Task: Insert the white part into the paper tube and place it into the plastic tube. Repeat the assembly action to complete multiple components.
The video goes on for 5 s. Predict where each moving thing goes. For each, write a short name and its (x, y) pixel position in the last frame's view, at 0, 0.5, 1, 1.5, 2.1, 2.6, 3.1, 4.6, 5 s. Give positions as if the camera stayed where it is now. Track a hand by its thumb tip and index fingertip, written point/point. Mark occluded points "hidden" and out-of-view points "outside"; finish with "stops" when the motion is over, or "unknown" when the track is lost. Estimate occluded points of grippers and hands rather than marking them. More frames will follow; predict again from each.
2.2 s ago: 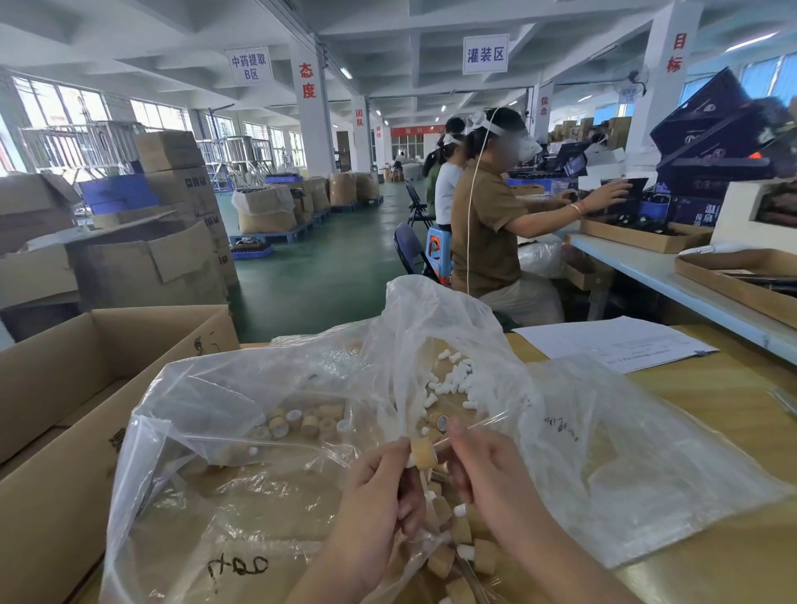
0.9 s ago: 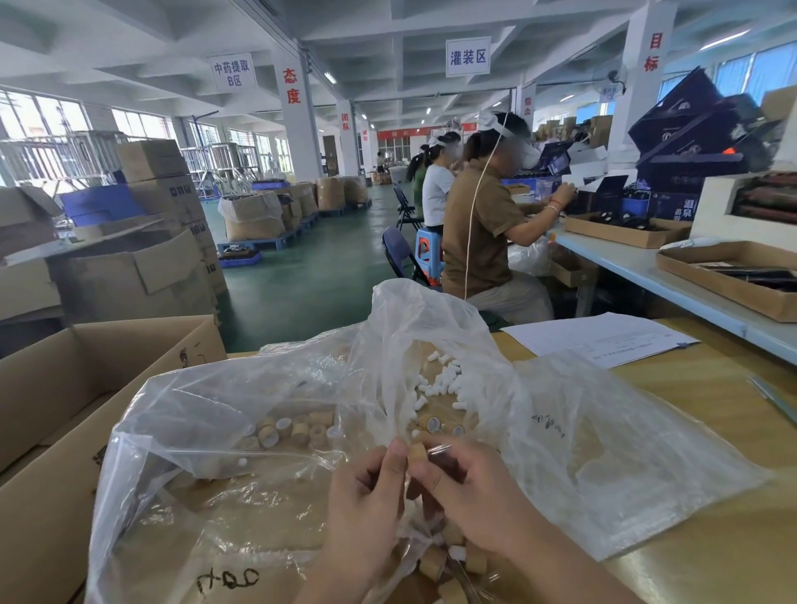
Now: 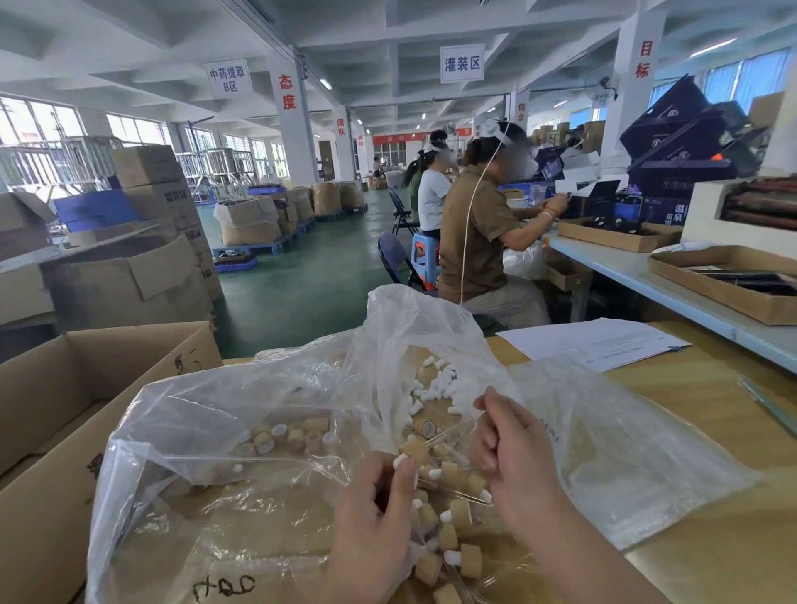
left hand: (407, 464)/(413, 484) (404, 463)/(416, 471) (323, 456)/(328, 471) (276, 483)/(242, 452) (265, 476)/(257, 464) unknown
right hand: (482, 391)/(465, 413) (492, 389)/(474, 419) (491, 398)/(477, 423) (565, 429)/(579, 419) (543, 424)/(543, 428) (550, 431)/(548, 455) (534, 382)/(546, 423) (534, 385)/(514, 416) (461, 413)/(453, 431)

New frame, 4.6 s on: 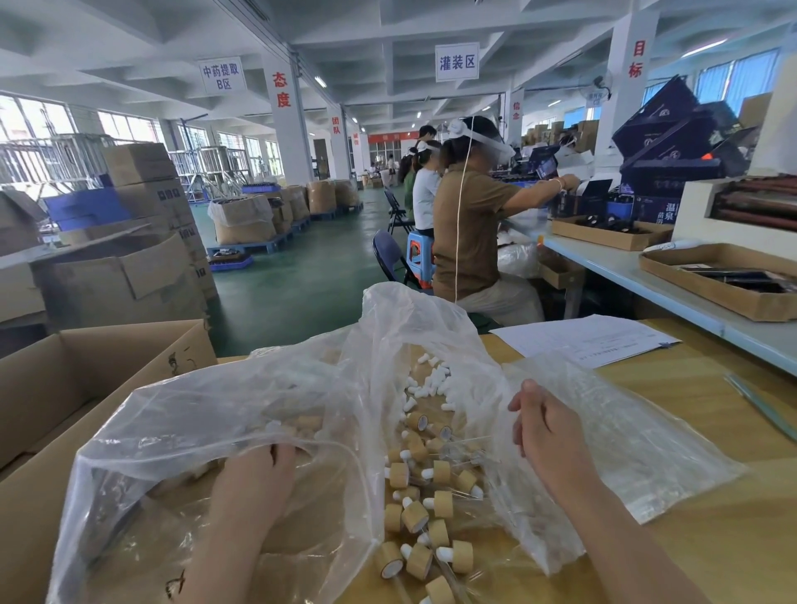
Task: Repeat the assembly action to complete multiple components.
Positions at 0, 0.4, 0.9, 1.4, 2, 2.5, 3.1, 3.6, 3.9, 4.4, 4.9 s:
tan cylindrical collar: hidden (363, 451) (378, 443) (370, 457) (375, 451) (380, 447) hidden hidden hidden hidden hidden
clear glass pipette tube: hidden hidden hidden (482, 417) hidden hidden hidden hidden (404, 467) stops
white rubber bulb: hidden hidden hidden hidden hidden (405, 406) (381, 442) (386, 449) (385, 457) (379, 462) hidden
left hand: (279, 440)/(282, 465) (387, 451)/(380, 447) (397, 447)/(390, 432) (379, 453)/(394, 464) (384, 459)/(396, 463) (398, 455)/(402, 433) (389, 443)/(398, 466) (382, 456)/(379, 483) (381, 462)/(380, 483) (374, 464)/(384, 481) (384, 456)/(379, 489)
right hand: (524, 382)/(506, 412) (452, 409)/(444, 427) (406, 453)/(412, 476) (474, 417)/(473, 423) (457, 400)/(446, 400) (400, 388)/(407, 394) (413, 427)/(395, 476) (414, 444)/(431, 483) (406, 457)/(433, 490) (401, 459)/(430, 502) (405, 461)/(439, 497)

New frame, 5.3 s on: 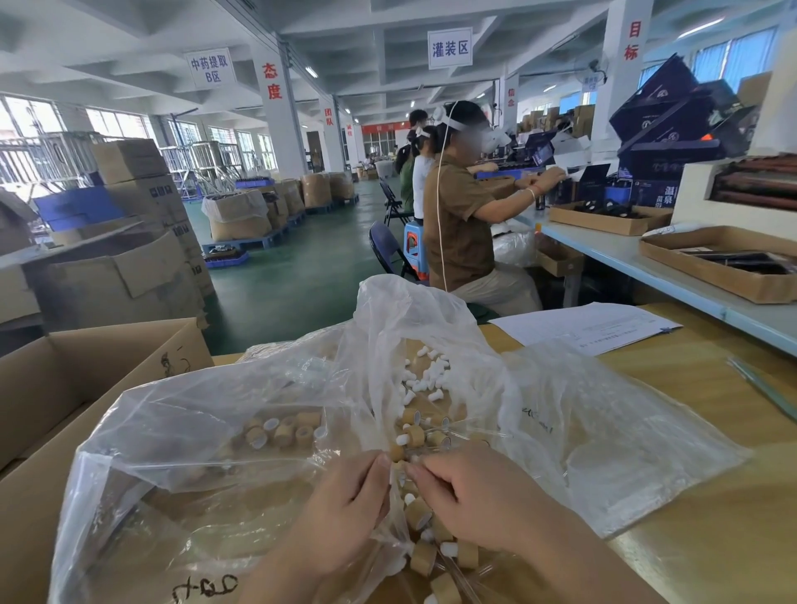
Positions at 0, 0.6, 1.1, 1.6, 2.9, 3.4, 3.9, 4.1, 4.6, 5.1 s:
tan cylindrical collar: hidden hidden hidden hidden (403, 449) (407, 467) (393, 461) (387, 459) (374, 453) (413, 470)
left hand: (385, 450)/(383, 506) (389, 452)/(377, 501) (352, 432)/(369, 426) (371, 438)/(394, 422) (402, 451)/(392, 391) (394, 444)/(390, 491) (400, 452)/(419, 497) (405, 451)/(417, 497) (357, 422)/(347, 482) (395, 438)/(381, 505)
right hand: (406, 465)/(450, 501) (398, 472)/(439, 504) (403, 456)/(430, 492) (399, 461)/(422, 486) (391, 470)/(381, 427) (392, 472)/(394, 463) (402, 457)/(408, 475) (412, 460)/(418, 483) (387, 476)/(382, 435) (392, 479)/(410, 479)

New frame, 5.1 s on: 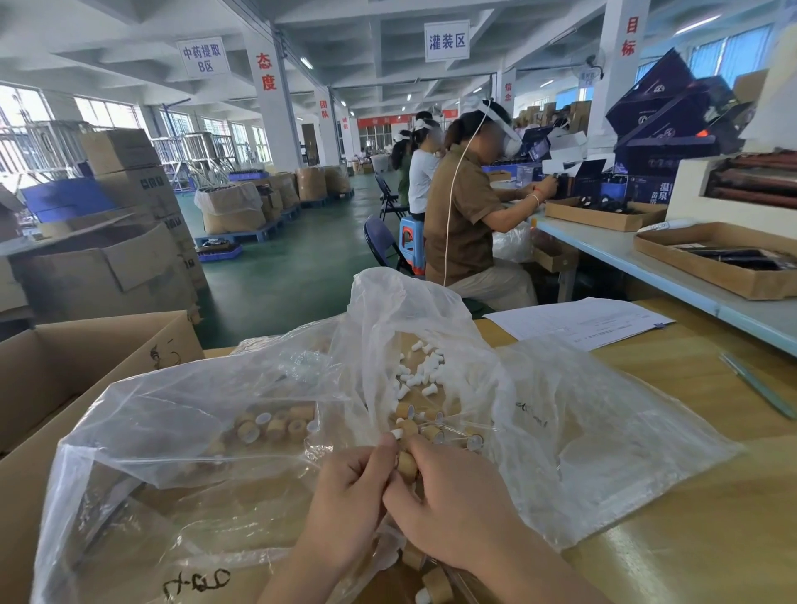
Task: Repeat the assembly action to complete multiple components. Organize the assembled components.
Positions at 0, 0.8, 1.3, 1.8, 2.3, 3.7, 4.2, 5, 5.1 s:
tan cylindrical collar: (406, 465) hidden hidden (400, 473) (399, 479) (377, 457) (400, 460) stops
left hand: (388, 433)/(374, 500) (389, 434)/(376, 498) (383, 433)/(382, 488) (388, 443)/(389, 468) (385, 443)/(394, 472) (358, 428)/(366, 479) (385, 440)/(396, 462) (264, 447)/(269, 457) (245, 467)/(238, 460)
right hand: (385, 474)/(403, 474) (386, 443)/(393, 476) (389, 439)/(391, 474) (389, 433)/(417, 494) (396, 447)/(413, 504) (390, 446)/(417, 483) (427, 414)/(430, 442) (531, 408)/(530, 383) (528, 417)/(526, 396)

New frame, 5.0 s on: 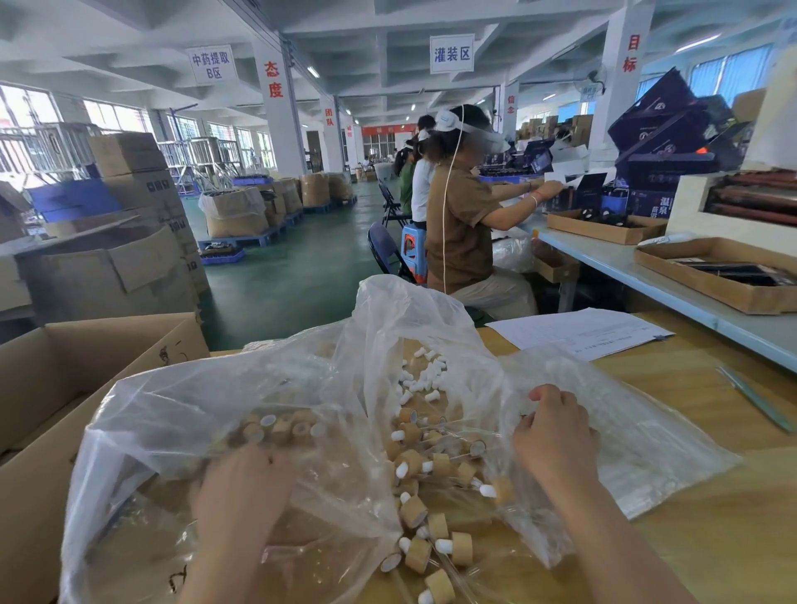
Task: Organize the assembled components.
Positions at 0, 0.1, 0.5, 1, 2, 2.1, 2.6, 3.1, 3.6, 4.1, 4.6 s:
left hand: (270, 448)/(274, 458) (251, 468)/(244, 460) (247, 471)/(231, 423) (243, 465)/(225, 458) (243, 463)/(232, 456) (243, 461)/(235, 462) (252, 453)/(250, 463) (263, 445)/(259, 450) (256, 436)/(266, 453) (324, 424)/(336, 440) (360, 445)/(376, 456)
right hand: (532, 415)/(532, 391) (529, 424)/(528, 404) (526, 421)/(527, 404) (568, 434)/(569, 426) (590, 469)/(594, 475) (599, 473)/(601, 481) (590, 438)/(596, 440) (537, 459)/(535, 442) (530, 432)/(537, 434) (595, 368)/(589, 390) (603, 356)/(591, 396)

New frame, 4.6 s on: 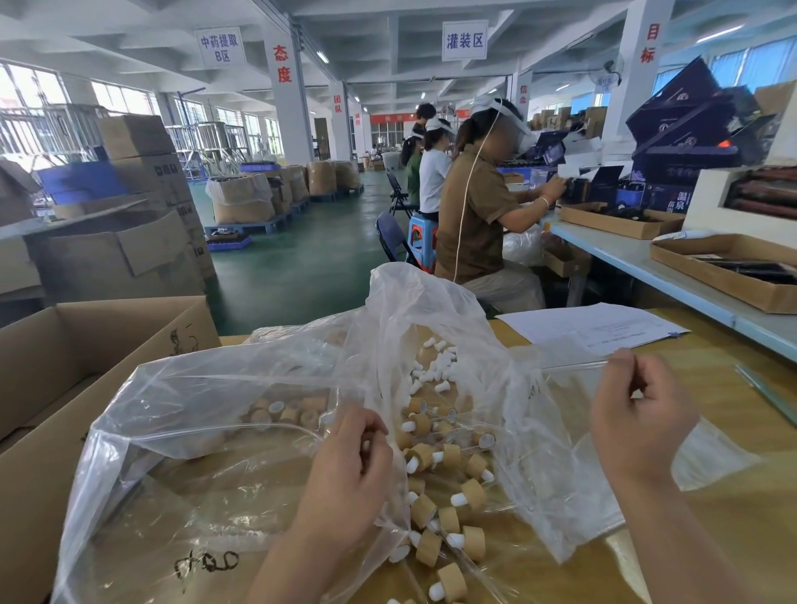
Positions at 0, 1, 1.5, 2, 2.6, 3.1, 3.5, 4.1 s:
tan cylindrical collar with white bulb: hidden (366, 432) (393, 435) (404, 436) (408, 435) (404, 428) (406, 432) (409, 434)
clear glass pipette tube: (579, 366) (398, 415) (467, 397) (485, 436) (468, 411) (453, 406) stops
left hand: (373, 433)/(390, 445) (370, 428)/(391, 407) (413, 447)/(410, 424) (424, 454)/(422, 415) (421, 454)/(422, 418) (404, 440)/(419, 415) (420, 448)/(424, 429) (417, 444)/(428, 434)
right hand: (627, 350)/(613, 391) (444, 418)/(445, 445) (509, 385)/(486, 395) (485, 402)/(494, 441) (514, 374)/(501, 421) (504, 376)/(485, 419) (498, 376)/(484, 423) (501, 378)/(490, 426)

